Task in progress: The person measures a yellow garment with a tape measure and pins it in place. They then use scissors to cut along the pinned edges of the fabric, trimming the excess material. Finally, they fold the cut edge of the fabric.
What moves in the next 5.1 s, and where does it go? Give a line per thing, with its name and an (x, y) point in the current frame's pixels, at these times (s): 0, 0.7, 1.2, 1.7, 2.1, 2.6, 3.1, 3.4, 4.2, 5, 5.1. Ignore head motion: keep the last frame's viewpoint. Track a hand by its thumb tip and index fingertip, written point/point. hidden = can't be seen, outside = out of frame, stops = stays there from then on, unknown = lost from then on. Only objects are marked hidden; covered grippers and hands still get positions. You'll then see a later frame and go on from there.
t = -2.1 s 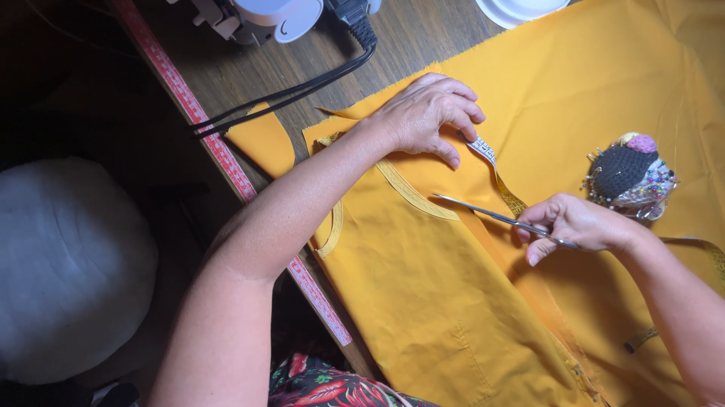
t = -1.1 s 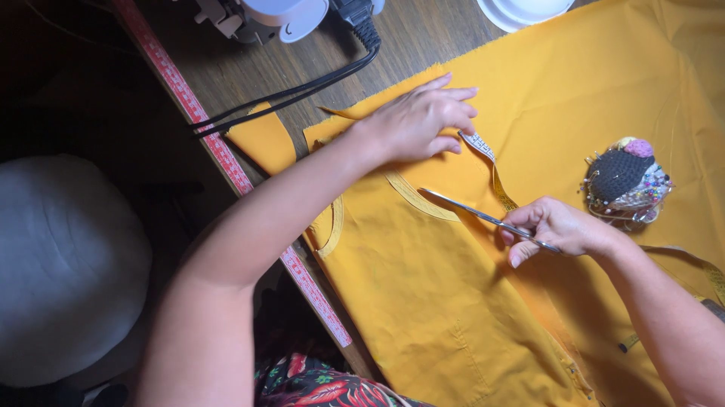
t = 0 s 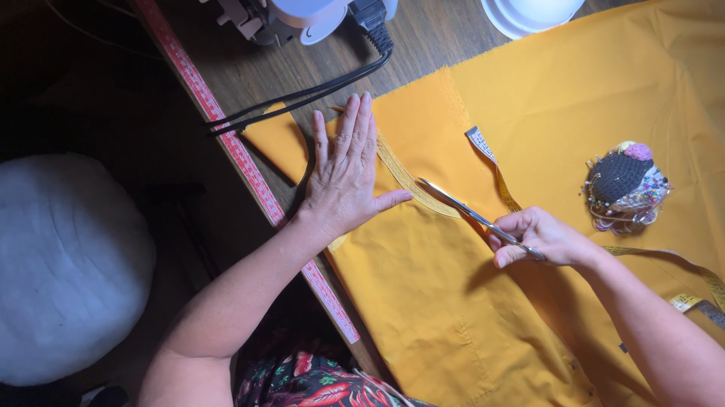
metal scissors: (489, 224) (472, 219) (462, 215) (455, 213) (449, 206) (448, 204) (439, 195) (439, 196) (427, 184) (415, 172) (414, 172)
left hand: (412, 193)/(370, 110) (414, 197)/(369, 109) (414, 203)/(370, 112) (414, 204)/(370, 111) (414, 209)/(370, 112) (414, 213)/(370, 111) (414, 215)/(370, 112) (413, 215)/(370, 112) (406, 213)/(368, 132) (406, 219)/(368, 147) (407, 218)/(368, 147)
right hand: (491, 265)/(506, 254) (475, 259)/(490, 245) (459, 258)/(462, 232) (453, 257)/(460, 240) (444, 249)/(452, 226) (443, 246)/(450, 227) (431, 233)/(439, 218) (427, 234)/(438, 220) (415, 220)/(427, 210) (402, 209)/(417, 203) (402, 208)/(418, 204)

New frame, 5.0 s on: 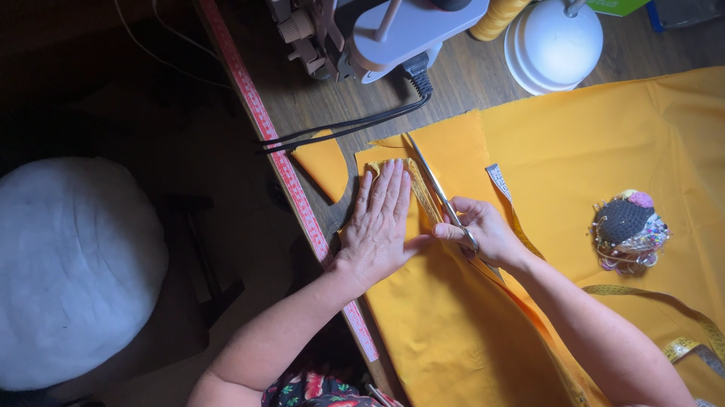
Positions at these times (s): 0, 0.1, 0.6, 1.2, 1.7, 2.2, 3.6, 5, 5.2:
metal scissors: (444, 201) (443, 201) (453, 199) (461, 152) (453, 150) (518, 159) (513, 172) stops
yellow sleeveless garment: (461, 322) (461, 322) (461, 322) (461, 322) (461, 322) (461, 322) (488, 378) (485, 351) (460, 346)
left hand: (434, 243)/(406, 174) (435, 243)/(406, 174) (434, 244)/(407, 173) (436, 236)/(409, 171) (436, 235)/(409, 170) (446, 314)/(440, 296) (333, 255)/(346, 254) (350, 263)/(346, 262) (346, 267)/(343, 263)
right hand: (431, 233)/(443, 229) (430, 233)/(443, 230) (440, 230)/(450, 226) (481, 188)/(463, 169) (475, 188)/(483, 169) (526, 207)/(536, 197) (367, 308)/(374, 293) (668, 261)/(641, 231) (494, 318)/(482, 312)

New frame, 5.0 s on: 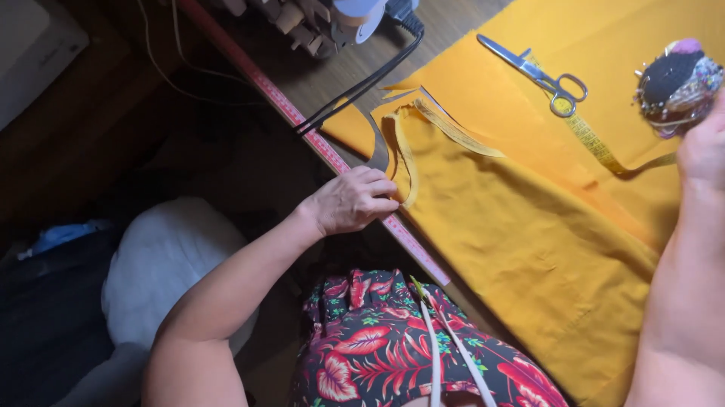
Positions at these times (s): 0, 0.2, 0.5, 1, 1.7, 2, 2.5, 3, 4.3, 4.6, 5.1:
yellow sleeveless garment: (538, 243) (516, 250) (525, 252) (521, 257) (522, 251) (520, 249) stops
yellow-orange fabric sheet: (600, 102) (600, 102) (600, 102) (600, 102) (543, 142) (540, 139) stops
left hand: (395, 207)/(392, 208) (393, 211)/(390, 210) (387, 211)/(388, 208) (386, 213)/(385, 208) (387, 216)/(384, 207) (386, 218)/(382, 207) (386, 215)/(380, 206) (373, 220)/(386, 216) (397, 206)/(391, 209) stops
right hand: outside/(695, 86) (540, 213)/(527, 211) (413, 226)/(409, 229) (400, 219)/(402, 222) (380, 218)/(384, 222) (378, 217)/(380, 222) (378, 215)/(380, 219) (398, 226)/(397, 228) (405, 211)/(400, 214) stops

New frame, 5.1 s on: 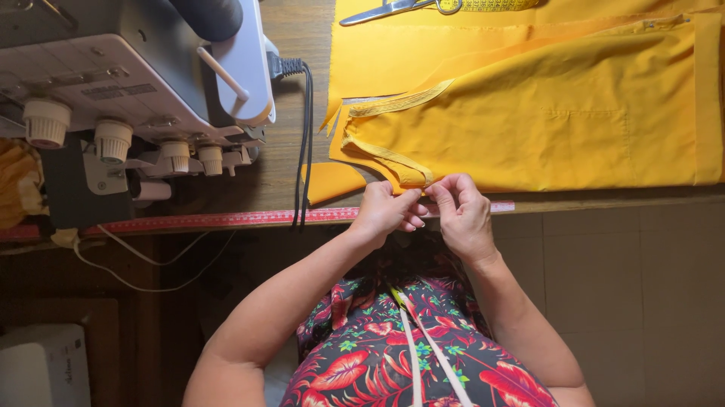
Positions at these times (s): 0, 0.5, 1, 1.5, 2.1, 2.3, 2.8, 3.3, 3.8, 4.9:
right hand: (436, 184)/(433, 191) (436, 186)/(433, 193) (436, 186)/(434, 193) (429, 190)/(431, 195) (429, 199)/(431, 203) (431, 190)/(430, 195) (427, 204)/(428, 211) (421, 212)/(423, 214) (413, 213)/(426, 206) (414, 210)/(419, 193)

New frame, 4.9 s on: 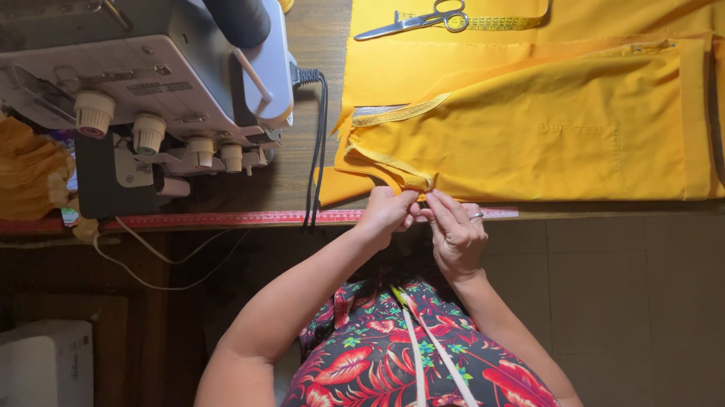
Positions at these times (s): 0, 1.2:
right hand: (422, 211)/(427, 195) (441, 164)/(438, 156)

